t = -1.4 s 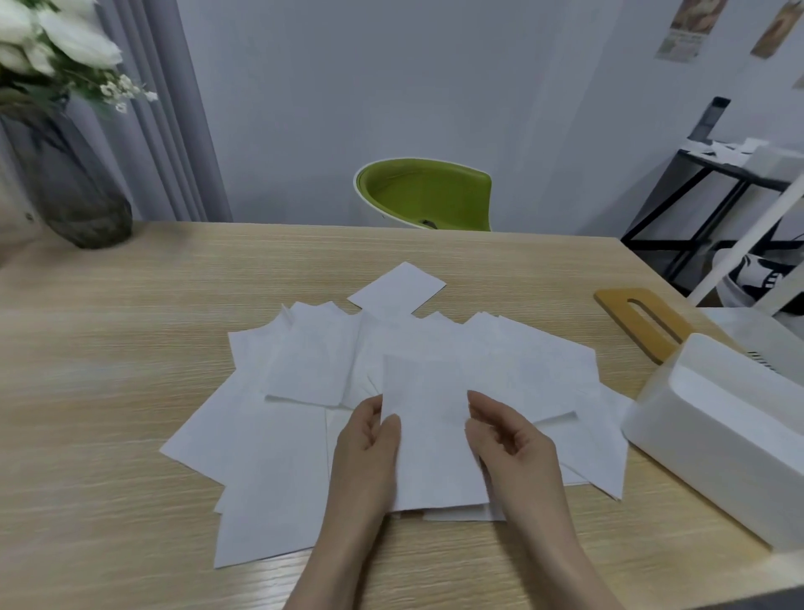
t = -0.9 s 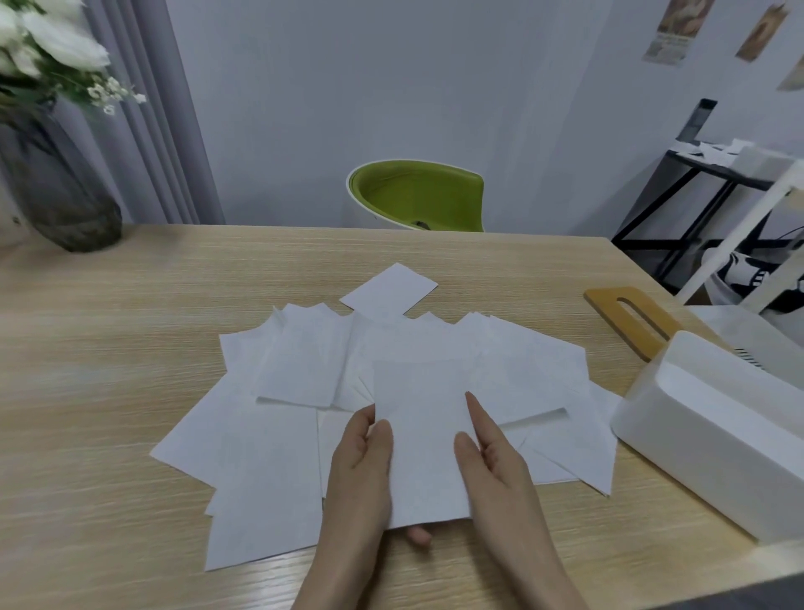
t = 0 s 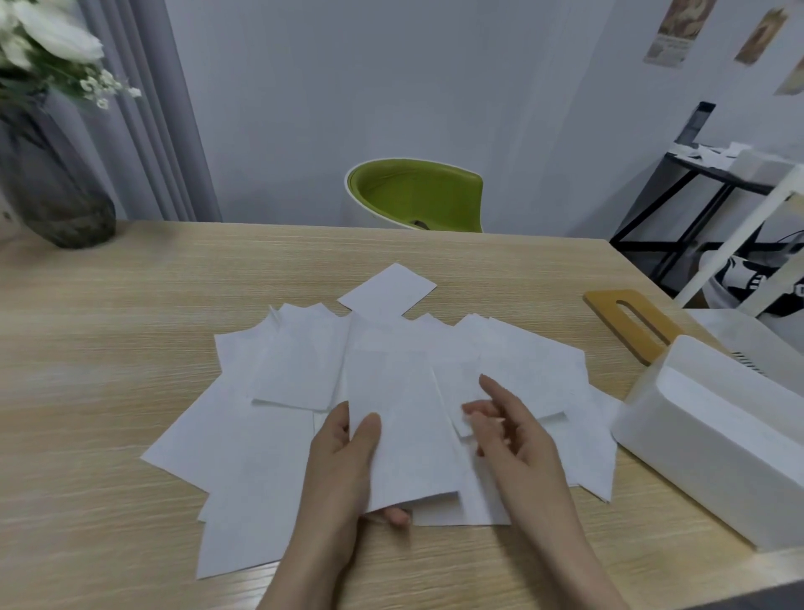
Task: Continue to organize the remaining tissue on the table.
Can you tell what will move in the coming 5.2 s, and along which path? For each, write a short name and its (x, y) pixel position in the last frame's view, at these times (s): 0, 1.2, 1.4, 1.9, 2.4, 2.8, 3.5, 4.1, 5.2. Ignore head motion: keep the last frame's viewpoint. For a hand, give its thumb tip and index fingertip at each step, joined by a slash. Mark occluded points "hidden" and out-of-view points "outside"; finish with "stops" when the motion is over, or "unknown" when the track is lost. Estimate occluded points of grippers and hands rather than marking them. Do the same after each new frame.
stack of white tissues: (400, 428) (400, 430) (401, 431) (399, 430) (397, 429) (376, 420) (330, 428) (336, 430) (339, 432)
folded white tissue: (502, 384) (493, 393) (497, 394) (522, 377) (575, 336) (553, 324) (420, 421) stops
left hand: (375, 414)/(390, 405) (376, 418)/(379, 400) (376, 418)/(379, 400) (373, 419)/(378, 400) (371, 419)/(376, 397) (351, 414)/(356, 391) (305, 424)/(312, 402) stops
right hand: (473, 417)/(473, 378) (480, 378)/(486, 335) (502, 362)/(505, 370) (538, 367)/(531, 367) (607, 336)/(592, 321) (585, 321)/(571, 303) (446, 412)/(465, 390) (442, 412)/(439, 382) (430, 376)/(422, 367)

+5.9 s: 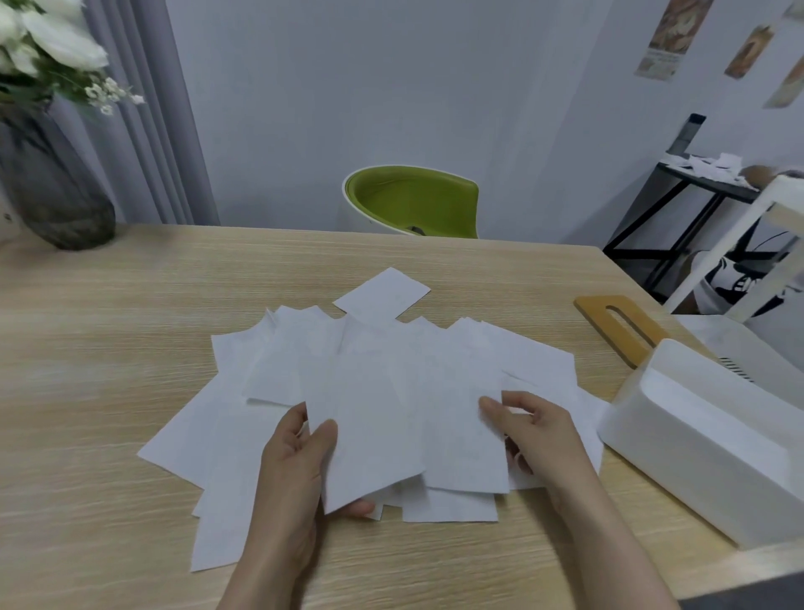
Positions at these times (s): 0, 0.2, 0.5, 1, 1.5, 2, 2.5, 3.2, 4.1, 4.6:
stack of white tissues: (363, 426) (370, 432) (376, 432) (371, 439) (369, 434) (379, 435) (438, 438) (508, 441) (689, 428) (783, 418)
folded white tissue: (462, 421) (468, 417) (486, 380) (376, 426) hidden hidden hidden hidden hidden hidden
left hand: (337, 419)/(342, 400) (343, 423)/(351, 403) (337, 420)/(355, 406) (331, 416)/(355, 406) (329, 412)/(353, 402) (348, 416)/(357, 398) (413, 411)/(418, 391) (451, 397)/(450, 365) (611, 398)/(619, 367) (701, 384)/(714, 358)
right hand: (484, 400)/(483, 403) (479, 425)/(497, 453) (510, 391)/(502, 414) (407, 422)/(395, 428) (405, 423)/(391, 429) (414, 423)/(428, 380) (462, 429)/(466, 380) (547, 416)/(541, 385) (717, 451)/(728, 425) outside

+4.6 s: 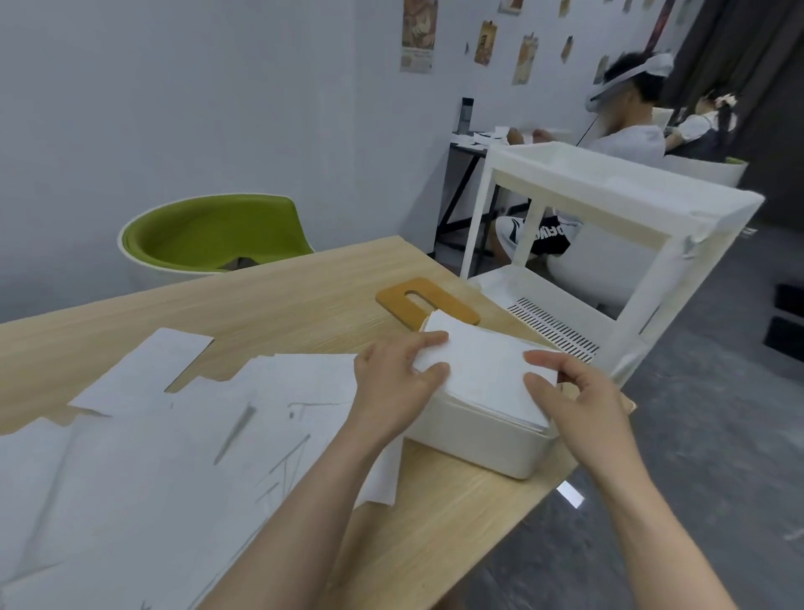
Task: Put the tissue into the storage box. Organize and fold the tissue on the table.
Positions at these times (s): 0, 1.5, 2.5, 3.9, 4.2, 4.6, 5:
stack of white tissues: (487, 371) (456, 381) (406, 410) hidden hidden hidden hidden
folded white tissue: (25, 497) (25, 497) (25, 497) (44, 533) (52, 545) (13, 540) (95, 540)
left hand: (443, 356)/(449, 328) (416, 367)/(422, 347) outside outside outside outside outside
right hand: (524, 373)/(519, 353) (486, 380)/(476, 383) (128, 544)/(118, 517) outside outside (161, 530)/(206, 458) (187, 514)/(219, 448)

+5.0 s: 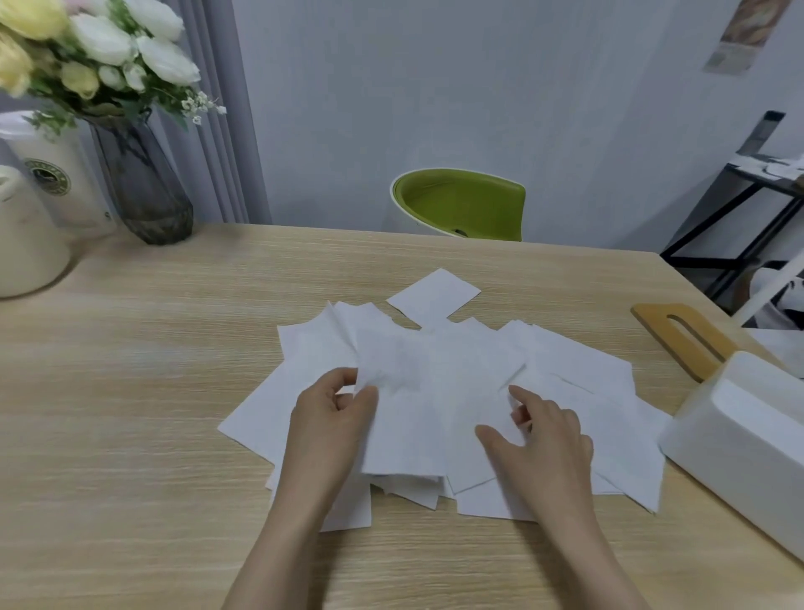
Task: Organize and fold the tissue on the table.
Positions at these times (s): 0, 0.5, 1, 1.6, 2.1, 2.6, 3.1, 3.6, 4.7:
folded white tissue: (400, 402) (385, 424) (386, 426) (373, 426) (390, 423) (394, 425) (392, 426) (390, 426) (427, 428)
folded white tissue: (471, 421) (464, 419) (467, 412) (421, 404) hidden hidden hidden hidden hidden
folded white tissue: hidden hidden hidden hidden (456, 366) (456, 366) (456, 366) (452, 400) (528, 427)
left hand: (373, 388)/(385, 385) (367, 413)/(355, 376) (359, 404)/(357, 378) (348, 405)/(358, 379) (341, 402)/(366, 384) (354, 410)/(361, 380) (352, 410)/(356, 380) (351, 408)/(357, 381) (399, 412)/(402, 383)
right hand: (483, 419)/(509, 382) (492, 413)/(498, 399) (501, 414)/(502, 426) (459, 411)/(448, 413) (411, 420)/(401, 426) (445, 409)/(443, 400) (440, 407)/(467, 364) (439, 424)/(450, 405) (593, 477)/(562, 459)

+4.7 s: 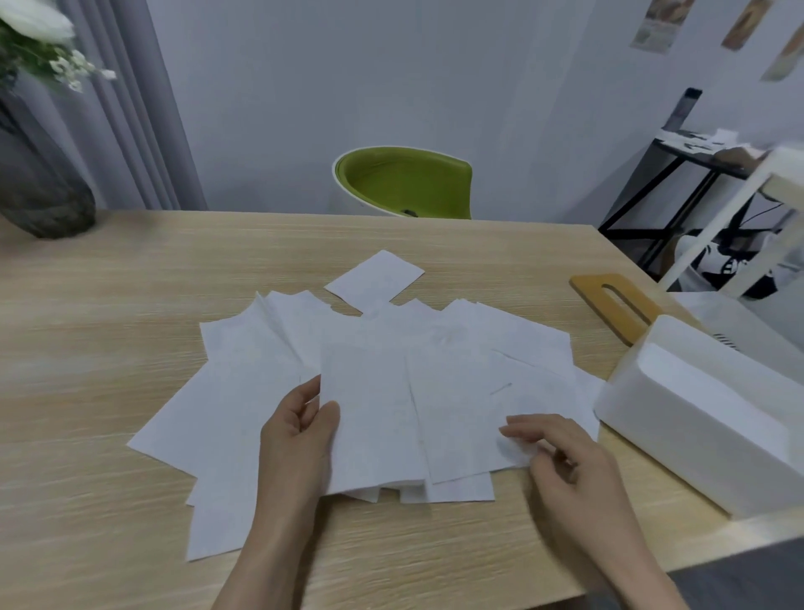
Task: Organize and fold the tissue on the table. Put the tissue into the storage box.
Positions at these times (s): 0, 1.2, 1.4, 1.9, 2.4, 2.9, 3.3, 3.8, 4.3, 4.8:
folded white tissue: (371, 418) (346, 428) (376, 423) (382, 413) (419, 411) (487, 407) (671, 383) (758, 388) (752, 394) (744, 399)
folded white tissue: (462, 410) (389, 402) (362, 414) hidden hidden hidden hidden hidden hidden hidden
left hand: (336, 405)/(336, 375) (322, 396)/(343, 375) (328, 394)/(343, 378) (339, 396)/(344, 365) (397, 383)/(362, 327) (434, 390)/(447, 347) (612, 362)/(623, 321) (708, 366)/(718, 329) (690, 372)/(698, 335) (711, 379)/(701, 341)
right hand: (532, 450)/(502, 436) (431, 417)/(426, 417) (405, 425)/(400, 426) (401, 410)/(412, 374) (435, 421)/(436, 366) (525, 401)/(524, 357) (723, 420)/(731, 400) outside (803, 431)/outside (794, 435)/(785, 413)

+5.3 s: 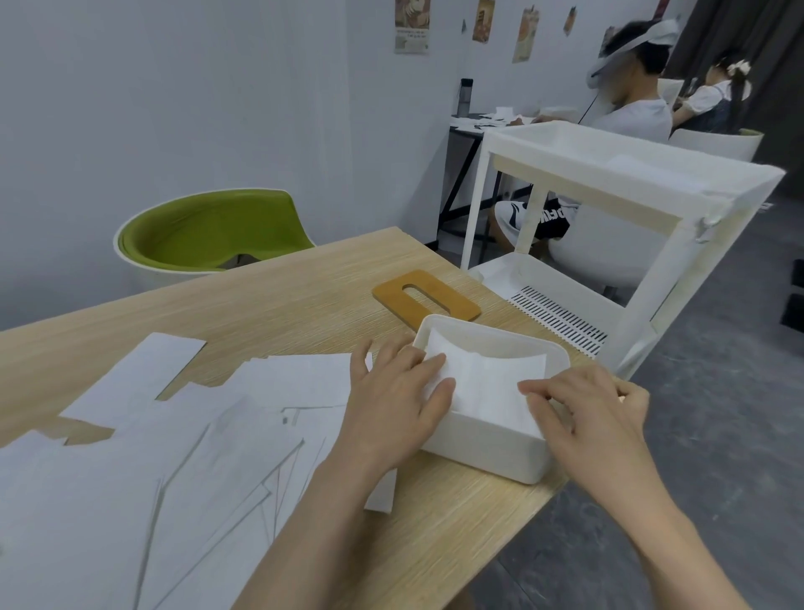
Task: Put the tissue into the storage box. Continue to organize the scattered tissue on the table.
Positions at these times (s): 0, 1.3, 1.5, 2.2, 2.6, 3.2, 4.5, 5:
folded white tissue: (486, 381) (481, 387) (477, 388) (463, 384) stops
folded white tissue: (82, 528) (82, 528) (82, 528) (82, 528) (82, 528) (82, 528) outside (156, 555)
left hand: (449, 375)/(448, 356) (474, 422)/(445, 408) (470, 422)/(439, 408) (434, 430)/(436, 376) (352, 431)/(345, 364) (38, 581)/(59, 501) outside/(37, 550) outside/(60, 556)
right hand: (533, 394)/(517, 393) (479, 436)/(509, 435) (476, 437)/(508, 439) (442, 459)/(452, 409) (368, 476)/(374, 414) (234, 532)/(215, 494) (90, 572)/(109, 594) (194, 508)/(195, 477)

